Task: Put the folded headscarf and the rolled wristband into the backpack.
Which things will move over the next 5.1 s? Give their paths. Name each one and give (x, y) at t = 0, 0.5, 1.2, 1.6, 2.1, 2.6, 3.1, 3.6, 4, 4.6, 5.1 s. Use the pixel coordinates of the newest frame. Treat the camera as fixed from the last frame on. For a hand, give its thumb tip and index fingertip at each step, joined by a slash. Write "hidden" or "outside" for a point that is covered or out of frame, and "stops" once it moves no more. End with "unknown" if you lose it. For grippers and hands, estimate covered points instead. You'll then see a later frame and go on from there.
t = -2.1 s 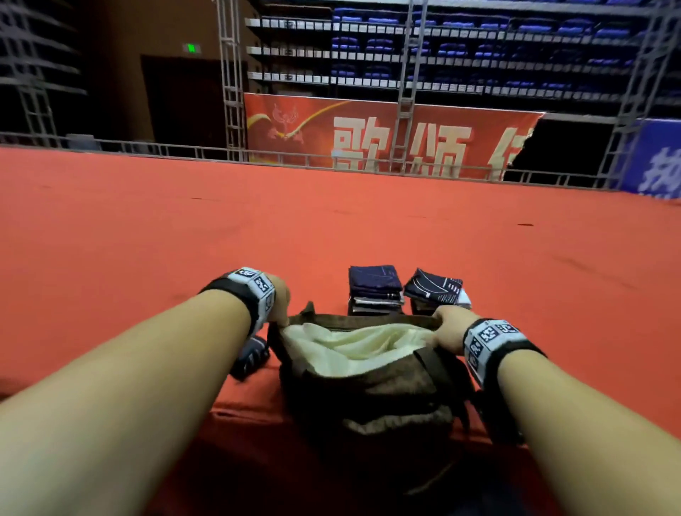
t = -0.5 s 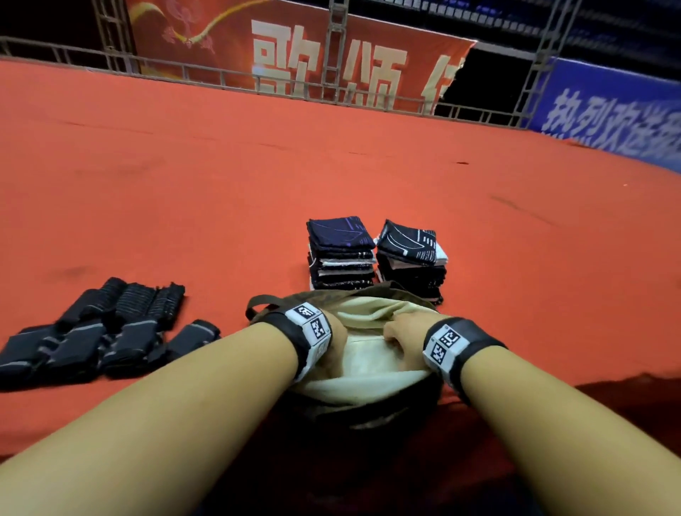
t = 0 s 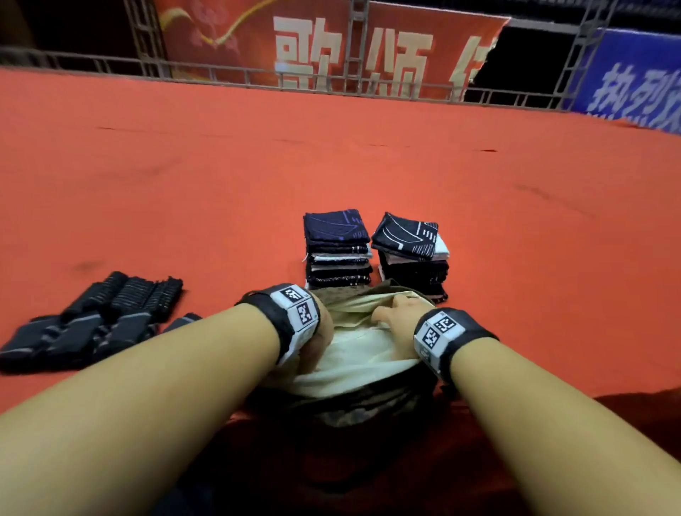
brown backpack with cream lining: hidden (382, 371) (279, 401) stops
rolled black striped wristband: (164, 299) (164, 299) (164, 299) (164, 299) (164, 299) (164, 299) (164, 299) (164, 299) (158, 294) (164, 289) (178, 273)

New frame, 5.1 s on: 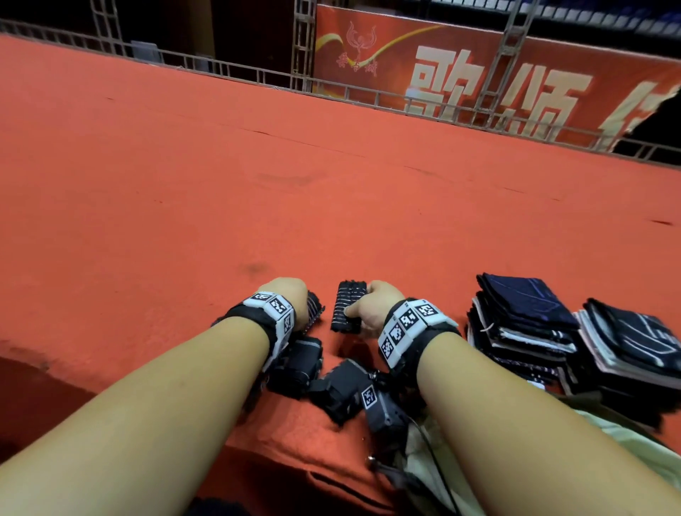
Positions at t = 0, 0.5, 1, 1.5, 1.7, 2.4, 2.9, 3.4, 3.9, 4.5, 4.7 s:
rolled black striped wristband: (348, 306) (473, 313) (488, 445) (476, 421) (458, 413) (441, 411) (438, 409) stops
rolled black striped wristband: (312, 309) (384, 296) (456, 431) (459, 371) (451, 372) (431, 371) (493, 393) (498, 427) (459, 433) (451, 424) (441, 415)
left hand: (301, 310)/(292, 314) (388, 307)/(376, 298) (456, 450)/(455, 443) (459, 398)/(460, 387) (458, 402)/(453, 391) (447, 395)/(420, 377) (494, 401)/(468, 383) (478, 406)/(471, 384) (435, 438)/(453, 397) (438, 440)/(435, 388) (423, 404)/(423, 378)
right hand: (340, 312)/(359, 298) (482, 331)/(487, 310) (505, 483)/(495, 442) (489, 451)/(505, 459) (460, 439)/(480, 446) (456, 435)/(463, 454) (524, 401)/(510, 407) (496, 426)/(520, 427) (464, 449)/(486, 449) (452, 436)/(466, 438) (440, 422)/(461, 423)

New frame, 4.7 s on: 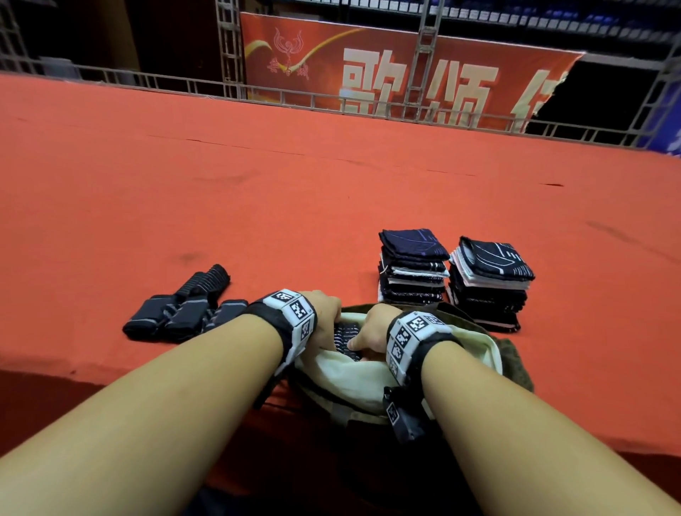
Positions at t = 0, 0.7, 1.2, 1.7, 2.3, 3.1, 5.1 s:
rolled black striped wristband: (213, 281) (213, 281) (213, 281) (205, 281) (221, 280) (226, 276) hidden
rolled black striped wristband: (191, 286) hidden hidden (188, 281) (198, 282) (189, 276) (317, 298)
left hand: (330, 333)/(332, 315) (320, 303)/(323, 291) (175, 274)/(189, 277) (178, 283)/(184, 275) (195, 290)/(193, 292) (187, 288)/(184, 283) (330, 310)/(315, 310)
right hand: (346, 345)/(364, 344) (354, 310)/(372, 320) (259, 273)/(257, 275) (206, 273)/(201, 262) (213, 282)/(219, 282) (219, 287)/(222, 281) unknown

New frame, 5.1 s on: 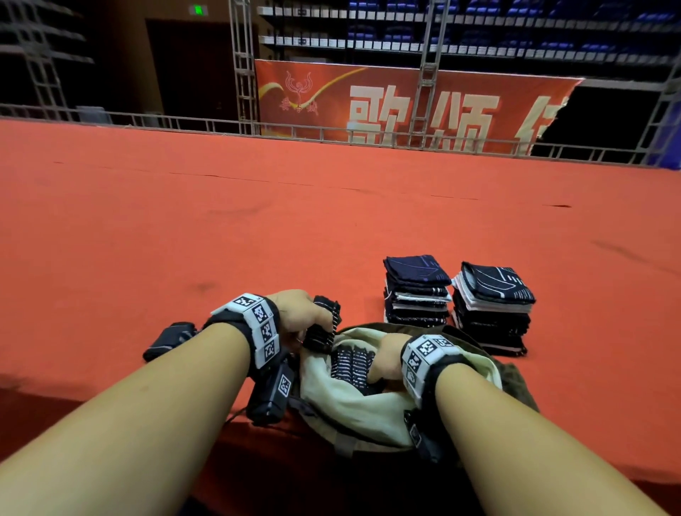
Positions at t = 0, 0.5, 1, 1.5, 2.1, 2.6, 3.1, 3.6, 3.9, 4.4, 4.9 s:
rolled black striped wristband: (322, 323) (342, 308) (399, 329) (396, 369) (380, 372) (377, 371) (368, 372) (368, 371) (385, 365) stops
left hand: (334, 335)/(321, 335) (347, 316)/(342, 307) (395, 330)/(391, 315) (386, 383)/(371, 368) (374, 396)/(369, 355) (371, 396)/(369, 356) (354, 379)/(359, 348) (359, 380)/(361, 350) (314, 313)/(320, 313) (171, 327)/(174, 328) (193, 339)/(165, 336)

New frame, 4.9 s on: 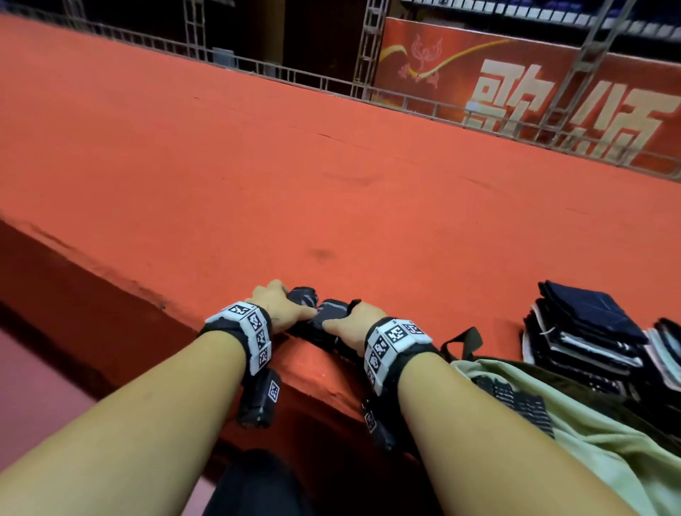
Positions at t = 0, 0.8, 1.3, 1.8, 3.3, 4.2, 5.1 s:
rolled black and grey wristband: (300, 300) (301, 304) (302, 305) (298, 306) (562, 371) (557, 364) (625, 396)
rolled black and grey wristband: (329, 318) (323, 327) (327, 326) (326, 333) (586, 438) (564, 437) (595, 460)
left hand: (321, 313)/(288, 299) (313, 318)/(286, 302) (311, 321)/(284, 304) (316, 322)/(293, 312) (589, 373)/(565, 361) (580, 367)/(553, 355) (668, 409)/(599, 392)
right hand: (322, 321)/(337, 325) (329, 325)/(334, 312) (316, 316)/(330, 324) (332, 331)/(332, 313) (580, 432)/(571, 412) (549, 437)/(540, 398) (638, 360)/(615, 383)

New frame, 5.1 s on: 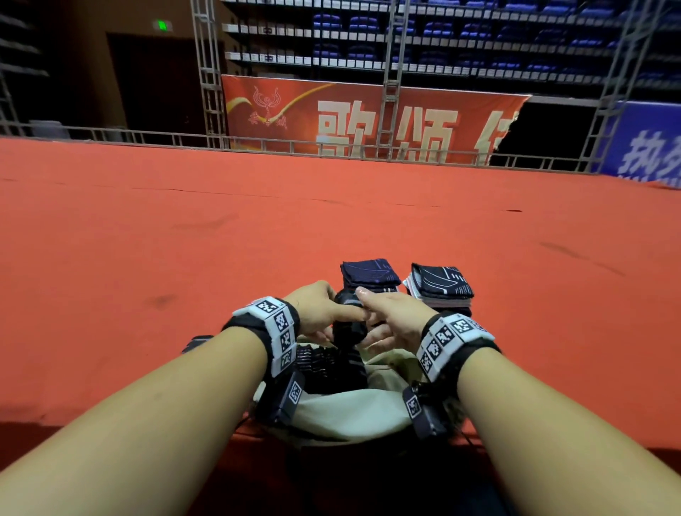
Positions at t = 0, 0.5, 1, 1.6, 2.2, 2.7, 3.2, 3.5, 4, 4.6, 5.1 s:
rolled black and grey wristband: (349, 319) (386, 330) (384, 354) (377, 368) (369, 373) (368, 372) (369, 370) (365, 371) hidden hidden hidden
rolled black and grey wristband: (198, 344) (198, 344) (198, 344) (198, 344) (198, 344) (198, 344) (198, 344) (195, 349) (190, 356) (202, 352) (197, 353)
rolled black and grey wristband: hidden hidden (234, 361) (234, 361) (234, 361) (234, 361) (234, 361) (234, 361) (234, 361) (228, 365) (223, 369)
left hand: (370, 317)/(344, 324) (363, 332)/(362, 325) (356, 370)/(357, 350) (347, 375)/(349, 354) (349, 375)/(348, 353) (347, 377)/(345, 355) (334, 344)/(338, 343) (232, 300)/(236, 304) (193, 343)/(181, 349) (217, 358)/(188, 342) (213, 359)/(185, 346)
right hand: (354, 293)/(351, 314) (385, 316)/(387, 326) (378, 339)/(391, 354) (370, 350)/(383, 358) (362, 365)/(373, 366) (360, 367)/(375, 368) (356, 363)/(384, 355) (315, 315)/(333, 318) (234, 346)/(248, 348) (224, 360)/(246, 353) (209, 360)/(235, 355)

